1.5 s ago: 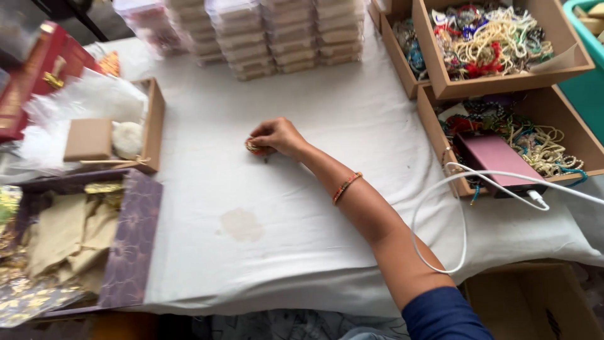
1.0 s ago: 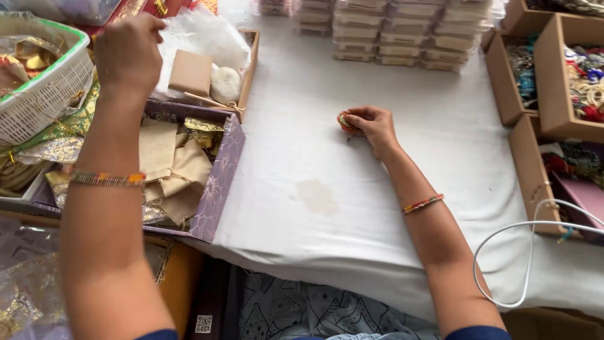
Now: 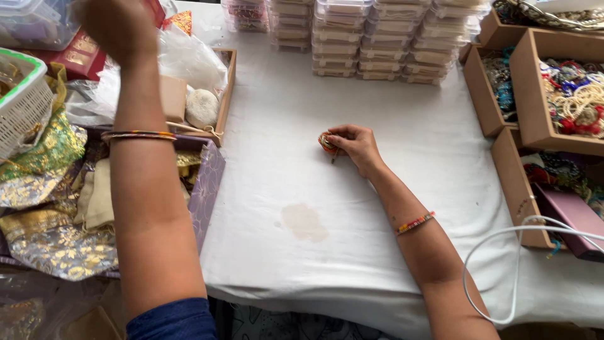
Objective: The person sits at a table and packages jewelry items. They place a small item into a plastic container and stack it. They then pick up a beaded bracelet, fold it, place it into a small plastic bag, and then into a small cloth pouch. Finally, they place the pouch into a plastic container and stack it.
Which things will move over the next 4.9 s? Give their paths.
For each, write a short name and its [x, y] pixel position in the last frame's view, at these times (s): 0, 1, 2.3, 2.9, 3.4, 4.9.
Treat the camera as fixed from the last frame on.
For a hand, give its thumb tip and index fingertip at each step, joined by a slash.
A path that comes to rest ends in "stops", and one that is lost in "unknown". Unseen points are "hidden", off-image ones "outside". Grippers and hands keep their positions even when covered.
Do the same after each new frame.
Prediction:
coiled beaded bracelet: [328, 144] [338, 156] [337, 151] [341, 156] [344, 162] [324, 129]
small clear plastic zip bag: hidden [300, 135] [320, 128] [307, 135] [349, 134] [355, 122]
left hand: outside/[134, 1] [326, 141]/[317, 134] [336, 150]/[349, 134] [341, 146]/[337, 120] [345, 142]/[311, 102] [319, 141]/[327, 120]
right hand: [332, 135]/[329, 131] [335, 152]/[334, 137] [340, 150]/[342, 147] [342, 153]/[336, 148] [377, 128]/[382, 131] [378, 134]/[378, 122]

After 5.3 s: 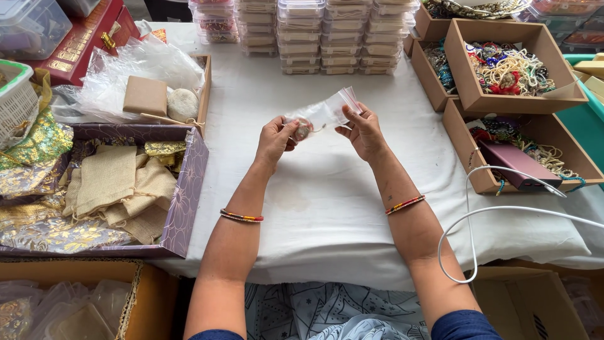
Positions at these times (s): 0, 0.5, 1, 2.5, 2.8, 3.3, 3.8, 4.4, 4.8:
coiled beaded bracelet: [301, 128] [326, 156] hidden hidden hidden hidden hidden hidden hidden
small clear plastic zip bag: [321, 114] [335, 128] [302, 132] [313, 119] [311, 119] [311, 118] [305, 118] [309, 125] [313, 124]
beige cloth drawstring pouch: [107, 177] [107, 177] [107, 177] [107, 177] [107, 177] [107, 177] [107, 177] [107, 177] [90, 154]
left hand: [297, 121]/[297, 129] [330, 158]/[319, 131] [303, 137]/[302, 130] [306, 134]/[298, 121] [303, 132]/[297, 121] [287, 123]/[283, 113] [288, 122]/[285, 111] [80, 175]/[91, 149] [70, 169]/[68, 147]
right hand: [347, 105]/[341, 102] [344, 106]/[345, 110] [308, 143]/[308, 137] [324, 115]/[323, 121] [321, 116]/[323, 123] [321, 117]/[323, 121] [315, 119]/[317, 122] [320, 119]/[323, 121] [320, 119]/[324, 122]

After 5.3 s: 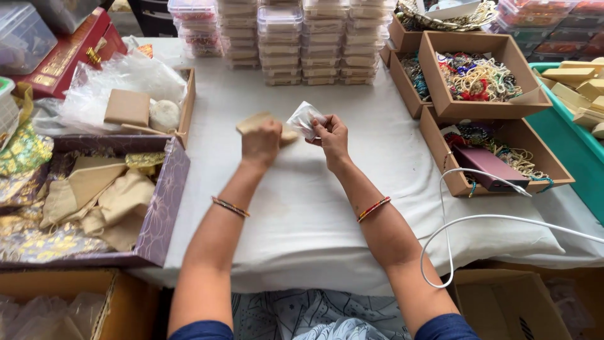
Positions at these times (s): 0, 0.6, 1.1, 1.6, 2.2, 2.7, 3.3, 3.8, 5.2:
small clear plastic zip bag: [306, 120] [297, 148] [293, 145] [294, 161] [301, 148] [302, 156] hidden hidden hidden
beige cloth drawstring pouch: [265, 129] [263, 122] [281, 130] [283, 135] [279, 132] [282, 134] [284, 134] [299, 134] [297, 139]
left hand: [276, 131]/[275, 132] [274, 135]/[276, 131] [278, 139]/[278, 136] [276, 141]/[281, 136] [287, 149]/[293, 136] [293, 157]/[294, 150] [291, 153]/[296, 146] [289, 148]/[289, 142] [297, 154]/[294, 150]
right hand: [315, 120]/[316, 122] [301, 143]/[304, 143] [304, 138]/[302, 136] [302, 150]/[300, 148] [307, 142]/[313, 143] [298, 156]/[304, 142] [299, 159]/[296, 155] [297, 153]/[304, 147] [303, 154]/[305, 135]

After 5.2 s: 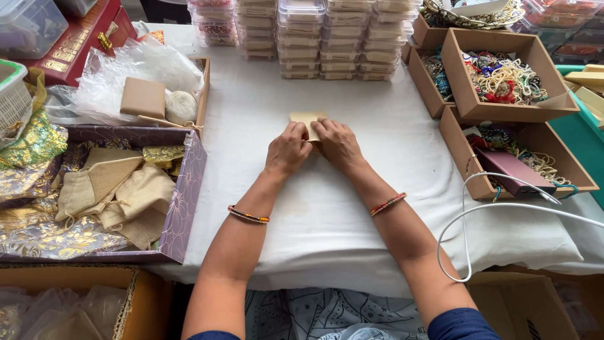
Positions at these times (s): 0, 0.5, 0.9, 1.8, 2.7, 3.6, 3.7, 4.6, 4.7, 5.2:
beige cloth drawstring pouch: [308, 127] [308, 128] [311, 130] [279, 131] [289, 132] [299, 134] [298, 133] [298, 130] [302, 133] [308, 147]
left hand: [306, 142]/[303, 137] [305, 147]/[305, 137] [299, 137]/[298, 127] [327, 160]/[332, 172] [277, 163]/[283, 154] [296, 150]/[299, 147] [297, 151]/[298, 143] [293, 143]/[294, 137] [301, 147]/[297, 131] [304, 144]/[305, 131]
right hand: [313, 142]/[316, 123] [318, 146]/[312, 127] [327, 130]/[322, 121] [319, 131]/[317, 125] [316, 131]/[311, 134] [316, 147]/[313, 145] [312, 141]/[311, 140] [302, 151]/[299, 143] [304, 147]/[308, 145] [313, 144]/[310, 142]

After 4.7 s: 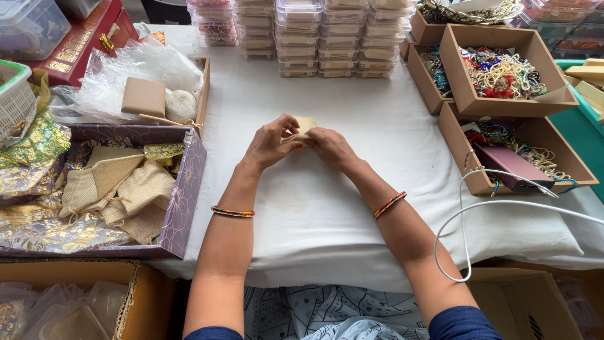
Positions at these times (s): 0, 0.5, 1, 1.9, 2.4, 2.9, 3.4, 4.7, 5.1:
beige cloth drawstring pouch: [302, 130] [308, 144] [308, 142] [312, 137] [314, 132] [305, 139] [305, 145] [302, 138] [306, 141]
left hand: [301, 144]/[297, 128] [303, 141]/[305, 128] [304, 139]/[308, 125] [302, 123]/[303, 131] [303, 136]/[290, 132] [306, 136]/[298, 132] [307, 131]/[296, 123] [305, 131]/[309, 123] [306, 134]/[313, 127]
right hand: [303, 144]/[308, 142] [313, 142]/[310, 139] [311, 141]/[307, 126] [315, 134]/[318, 132] [315, 127]/[319, 125] [313, 133]/[314, 129] [310, 127]/[308, 119] [317, 120]/[320, 126] [319, 122]/[318, 130]

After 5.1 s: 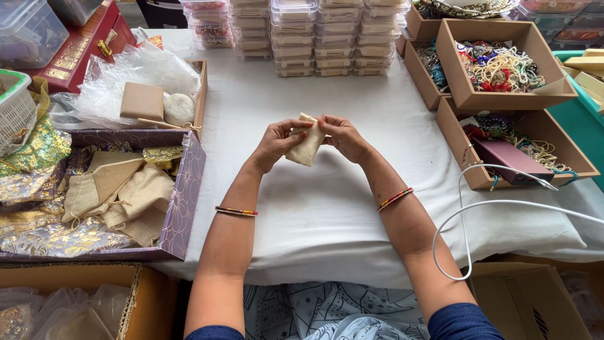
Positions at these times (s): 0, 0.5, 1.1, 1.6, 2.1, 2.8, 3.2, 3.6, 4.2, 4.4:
beige cloth drawstring pouch: [306, 141] [305, 138] [291, 124] [285, 123] [298, 136] [294, 143] [301, 129] [310, 138] stops
left hand: [305, 133]/[312, 126] [298, 129]/[308, 122] [293, 126]/[284, 113] [288, 128]/[277, 113] [293, 134]/[290, 131] [290, 124]/[286, 124] [289, 124]/[282, 124] [299, 131]/[294, 136] [302, 128]/[294, 121] [301, 132]/[296, 121]
right hand: [318, 121]/[317, 129] [309, 121]/[310, 124] [304, 136]/[301, 125] [316, 134]/[305, 124] [314, 128]/[307, 122] [297, 131]/[293, 138] [308, 120]/[302, 129] [312, 119]/[309, 132] [313, 114]/[317, 126] [307, 122]/[311, 130]

